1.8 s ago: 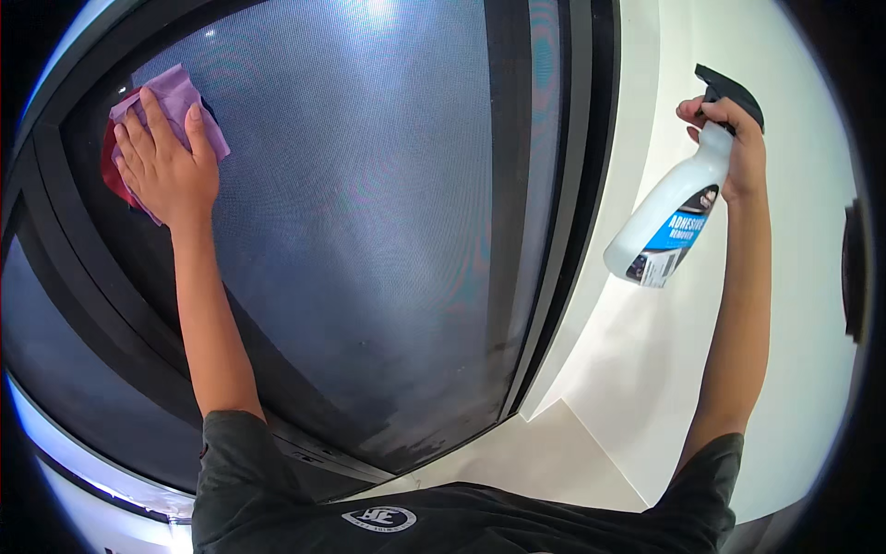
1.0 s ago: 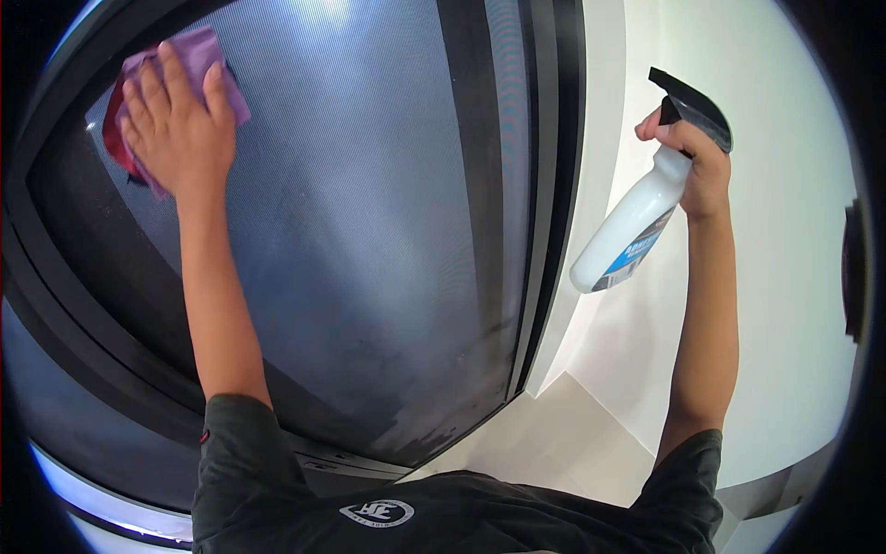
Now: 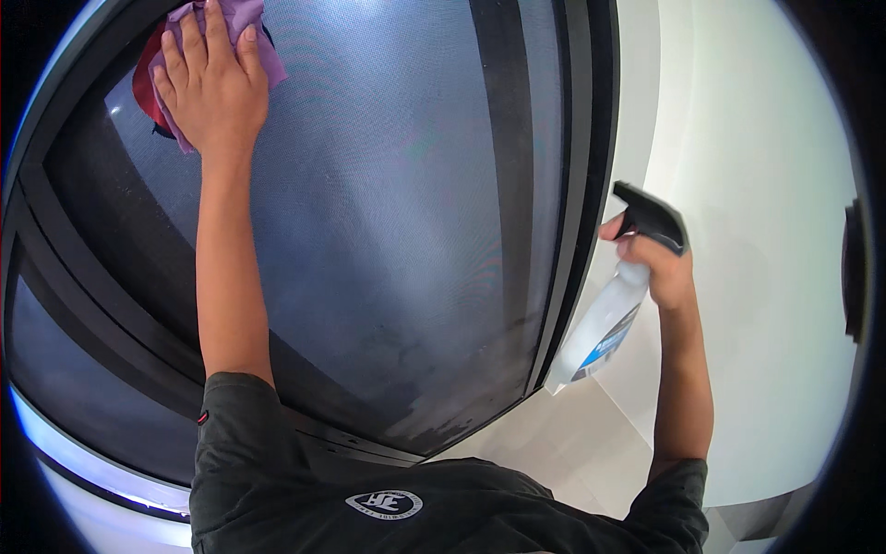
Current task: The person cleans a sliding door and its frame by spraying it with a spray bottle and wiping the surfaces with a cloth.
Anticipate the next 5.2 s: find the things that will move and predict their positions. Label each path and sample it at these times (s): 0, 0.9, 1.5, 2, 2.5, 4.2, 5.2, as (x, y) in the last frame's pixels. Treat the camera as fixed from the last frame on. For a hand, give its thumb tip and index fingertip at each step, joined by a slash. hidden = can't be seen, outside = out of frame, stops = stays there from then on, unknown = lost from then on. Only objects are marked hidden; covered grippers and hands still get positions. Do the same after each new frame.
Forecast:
purple and red cleaning cloth: (208, 64) (502, 112) (473, 61) (482, 15) (265, 13) (487, 109) (461, 307)
white spray bottle with black trigger: (615, 298) (558, 440) (555, 474) (604, 461) (619, 418) (589, 403) (522, 445)
left hand: (256, 30)/outside (500, 125)/(508, 84) (490, 86)/(497, 55) (482, 31)/(491, 6) outside (506, 107)/(503, 81) (454, 311)/(471, 306)
right hand: (632, 248)/(616, 230) (565, 403)/(562, 389) (573, 458)/(576, 449) (593, 455)/(606, 443) (606, 416)/(618, 402) (600, 427)/(613, 419) (513, 430)/(526, 424)

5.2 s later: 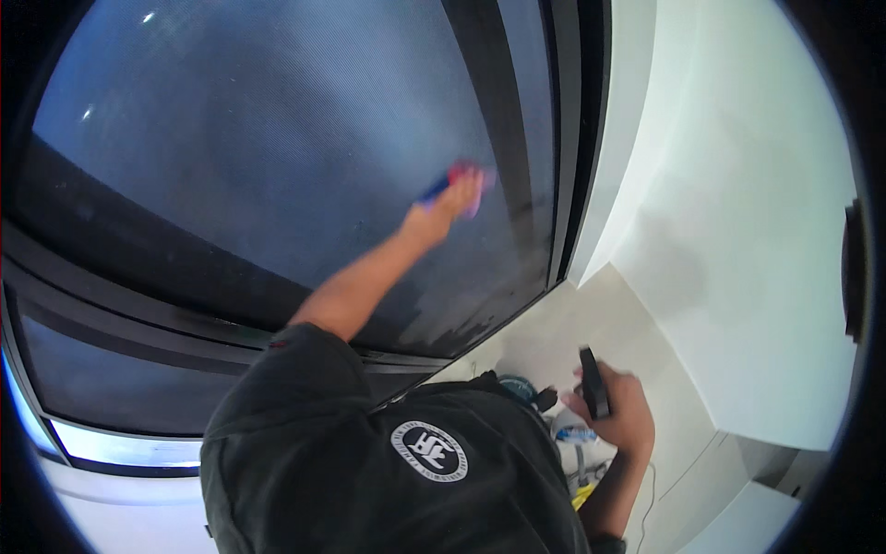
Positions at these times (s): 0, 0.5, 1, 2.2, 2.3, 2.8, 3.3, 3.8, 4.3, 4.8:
purple and red cleaning cloth: (461, 187) (218, 98) (169, 255) (196, 269) (195, 272) (198, 275) (227, 285) (268, 336) (326, 343) (316, 226)
white spray bottle with black trigger: (581, 422) (616, 397) (566, 341) (426, 362) (441, 344) (415, 367) (413, 369) (473, 345) (500, 348) (622, 355)
left hand: (452, 194)/(477, 182) (289, 61)/(261, 24) (203, 228)/(158, 221) (226, 262)/(195, 244) (226, 267)/(193, 248) (230, 265)/(196, 249) (254, 279)/(225, 265) (299, 327)/(269, 318) (352, 328)/(328, 322) (348, 212)/(316, 195)
right hand: (567, 398)/(587, 382) (621, 388)/(619, 357) (563, 339)/(558, 314) (433, 367)/(428, 347) (436, 352)/(436, 335) (416, 377)/(418, 358) (409, 377)/(415, 361) (468, 330)/(466, 320) (495, 336)/(482, 320) (613, 341)/(606, 331)

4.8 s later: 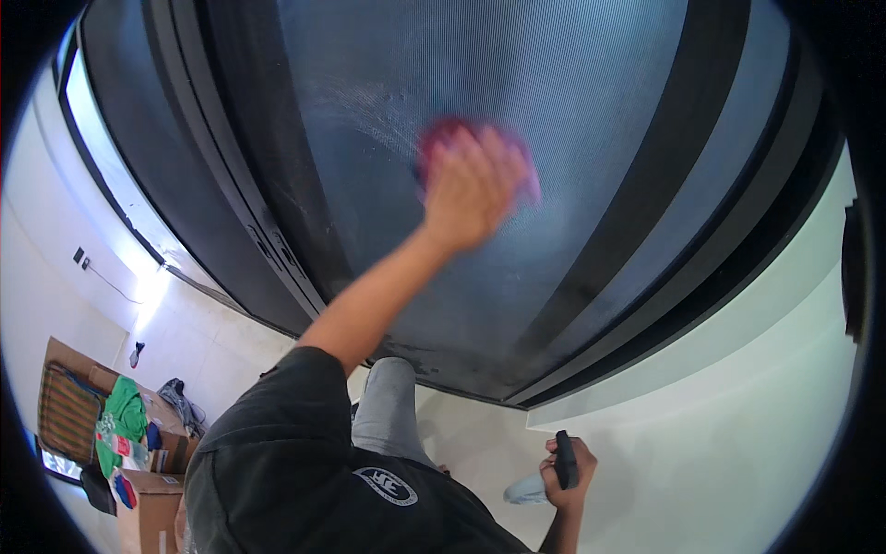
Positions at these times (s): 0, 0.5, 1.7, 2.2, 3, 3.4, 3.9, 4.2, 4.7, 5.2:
purple and red cleaning cloth: (478, 161) (350, 134) outside outside hidden hidden hidden hidden outside (526, 295)
white spray bottle with black trigger: (544, 479) (553, 461) (555, 461) (574, 408) (489, 414) (493, 414) (521, 414) (539, 414) (560, 440) (540, 457)
left hand: (502, 179)/(505, 144) (387, 137)/(355, 118) outside outside unknown
right hand: (549, 462)/(551, 450) (568, 450)/(569, 434) (568, 448)/(564, 446) (582, 400)/(591, 387) (491, 407)/(495, 398) (500, 400)/(505, 395) (531, 400)/(535, 396) (554, 403)/(558, 400) (566, 433)/(575, 427) (550, 443)/(555, 440)

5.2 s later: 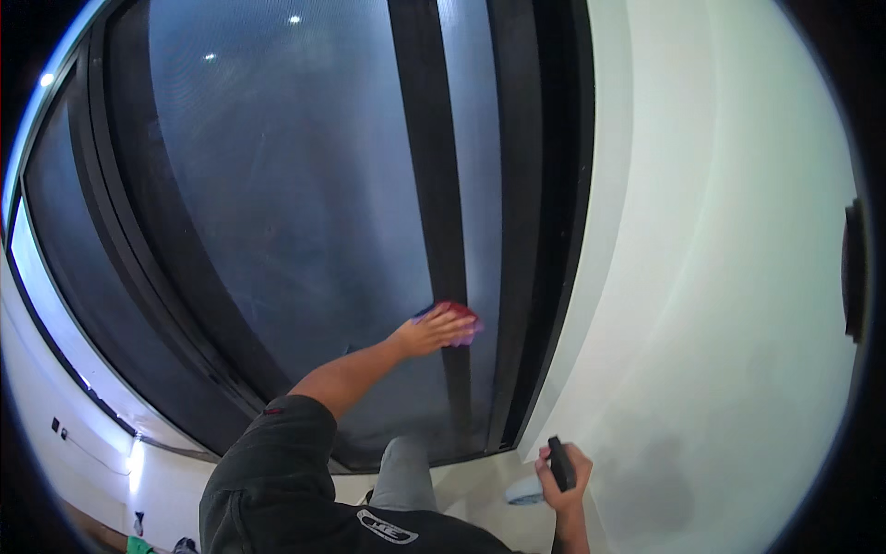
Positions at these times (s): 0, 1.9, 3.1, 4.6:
purple and red cleaning cloth: (450, 324) hidden (282, 439) (284, 451)
white spray bottle with black trigger: (540, 481) (472, 369) (371, 378) (354, 401)
left hand: (446, 327)/(468, 313) (273, 175)/(254, 154) (270, 437)/(278, 430) (272, 452)/(280, 445)
right hand: (543, 461)/(548, 456) (473, 355)/(475, 351) (366, 373)/(366, 366) (333, 391)/(341, 387)

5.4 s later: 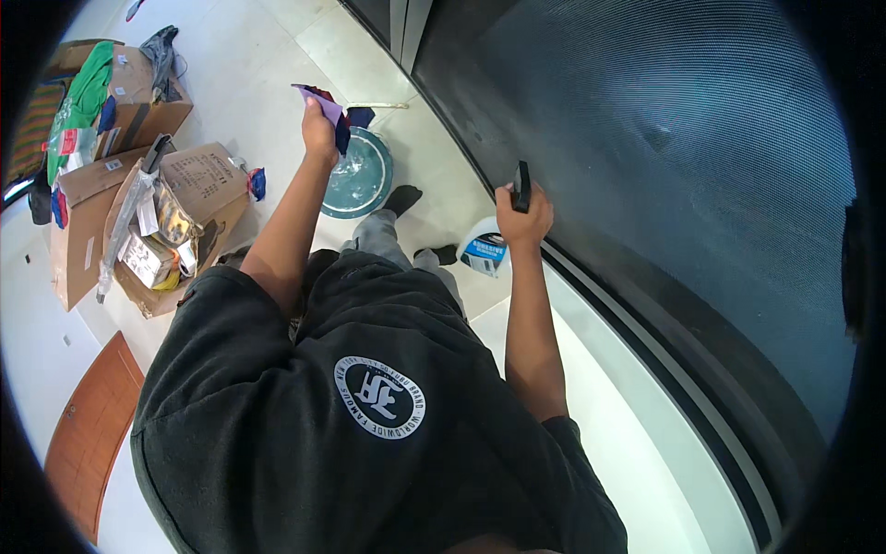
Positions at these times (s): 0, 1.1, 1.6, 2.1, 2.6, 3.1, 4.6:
purple and red cleaning cloth: (325, 111) (420, 22) hidden outside outside hidden hidden
white spray bottle with black trigger: (494, 233) (506, 175) (540, 330) (545, 345) (545, 342) (542, 351) (483, 197)
left hand: (312, 98)/(334, 97) (401, 13)/(422, 11) unknown
right hand: (506, 189)/(514, 196) (521, 125)/(527, 127) (545, 312)/(550, 300) (553, 333)/(558, 324) (561, 337)/(574, 324) (553, 347)/(561, 343) (475, 179)/(497, 174)

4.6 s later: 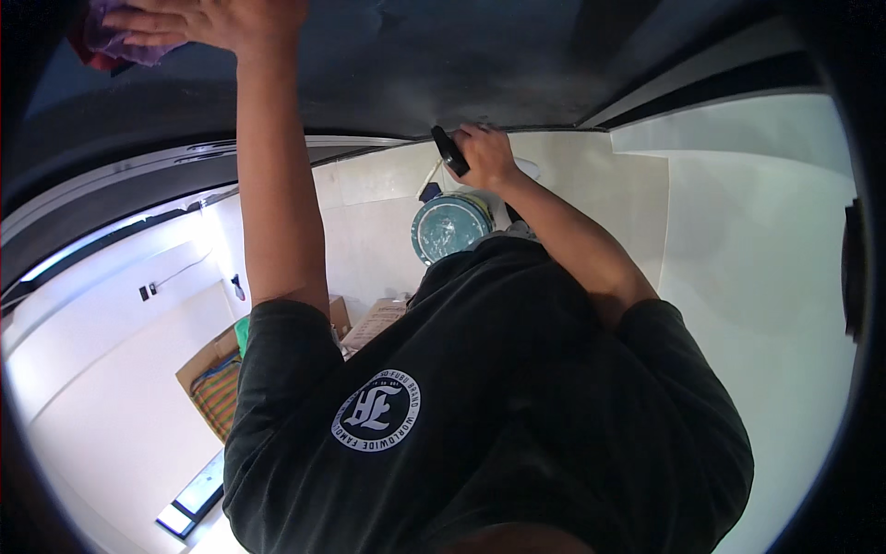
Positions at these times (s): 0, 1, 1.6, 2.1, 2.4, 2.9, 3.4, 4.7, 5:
purple and red cleaning cloth: (127, 33) outside (142, 0) (145, 0) (150, 4) (276, 18) outside (535, 57) (401, 31)
white spray bottle with black trigger: (478, 162) (564, 181) (589, 191) (633, 171) (626, 186) (588, 205) (666, 243) (673, 158) (675, 157)
right hand: (456, 162)/(463, 141) (548, 165)/(564, 154) (582, 162)/(598, 158) (630, 154)/(644, 141) (620, 181)/(637, 166) (575, 191)/(589, 180) (662, 244)/(670, 225) (686, 138)/(697, 134) (688, 140)/(700, 134)

